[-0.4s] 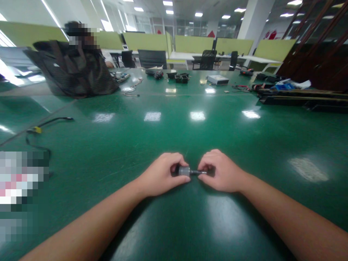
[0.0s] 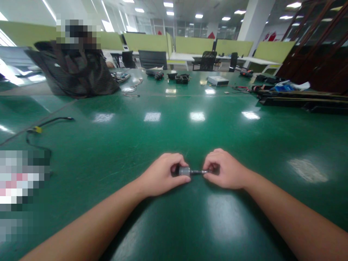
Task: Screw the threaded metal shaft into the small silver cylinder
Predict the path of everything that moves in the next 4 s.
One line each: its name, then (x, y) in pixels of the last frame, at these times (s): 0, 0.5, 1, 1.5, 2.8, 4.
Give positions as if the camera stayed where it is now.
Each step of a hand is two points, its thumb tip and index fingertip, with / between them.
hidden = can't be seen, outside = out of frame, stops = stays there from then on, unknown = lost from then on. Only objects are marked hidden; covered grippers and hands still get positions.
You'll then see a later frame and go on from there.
right hand: (207, 176)/(207, 174) (211, 175)/(210, 174) (200, 177)/(195, 171) (196, 177)/(194, 174) (197, 177)/(196, 175) (211, 172)/(213, 170)

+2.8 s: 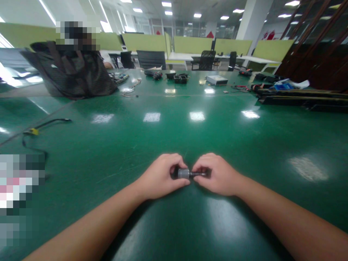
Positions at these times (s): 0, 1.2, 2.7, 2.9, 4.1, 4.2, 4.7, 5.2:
right hand: (196, 178)/(195, 176) (210, 173)/(212, 171) (194, 178)/(192, 176) (195, 178)/(194, 176) (210, 174)/(211, 174) (211, 174)/(212, 174) (197, 179)/(194, 175) (194, 180)/(191, 176)

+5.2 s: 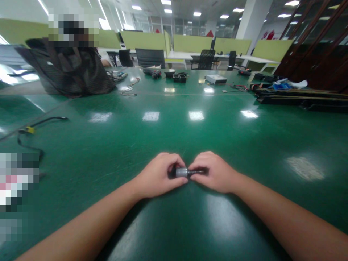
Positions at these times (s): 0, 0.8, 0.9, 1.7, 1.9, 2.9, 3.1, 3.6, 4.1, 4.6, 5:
right hand: (191, 178)/(189, 175) (193, 178)/(190, 176) (194, 178)/(192, 176) (209, 175)/(207, 174) (210, 174)/(208, 173) (192, 178)/(190, 174) (192, 178)/(189, 174) (193, 178)/(190, 175) (192, 177)/(191, 175) (196, 177)/(195, 175) (209, 170)/(209, 171)

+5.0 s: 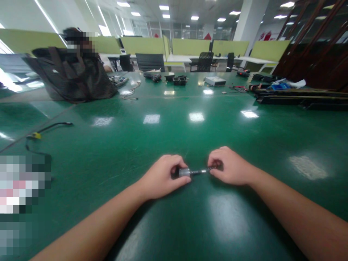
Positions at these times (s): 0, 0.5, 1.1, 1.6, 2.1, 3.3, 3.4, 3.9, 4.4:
right hand: (212, 171)/(211, 171) (198, 180)/(196, 176) (195, 178)/(192, 177) (197, 179)/(195, 177) (201, 178)/(199, 177) (198, 180)/(194, 176) stops

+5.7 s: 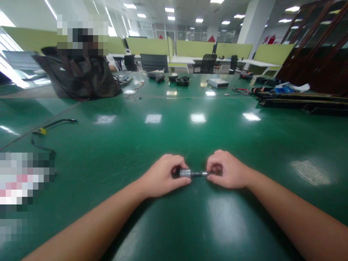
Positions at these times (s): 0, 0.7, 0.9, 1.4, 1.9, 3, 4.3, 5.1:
right hand: (210, 178)/(211, 176) (199, 179)/(195, 176) (199, 179)/(194, 176) (197, 178)/(194, 176) (199, 179)/(197, 177) (211, 175)/(211, 174) (196, 178)/(194, 176) (198, 179)/(198, 177)

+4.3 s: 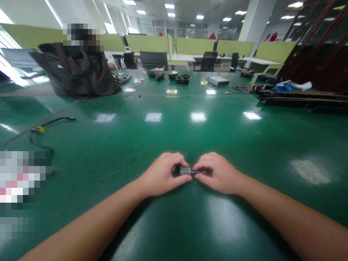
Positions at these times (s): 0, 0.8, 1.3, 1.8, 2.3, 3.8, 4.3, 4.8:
right hand: (196, 177)/(193, 175) (198, 178)/(197, 176) (205, 177)/(205, 175) (202, 176)/(202, 174) (198, 178)/(194, 174) (203, 179)/(203, 176) (208, 175)/(209, 175) (198, 178)/(189, 167)

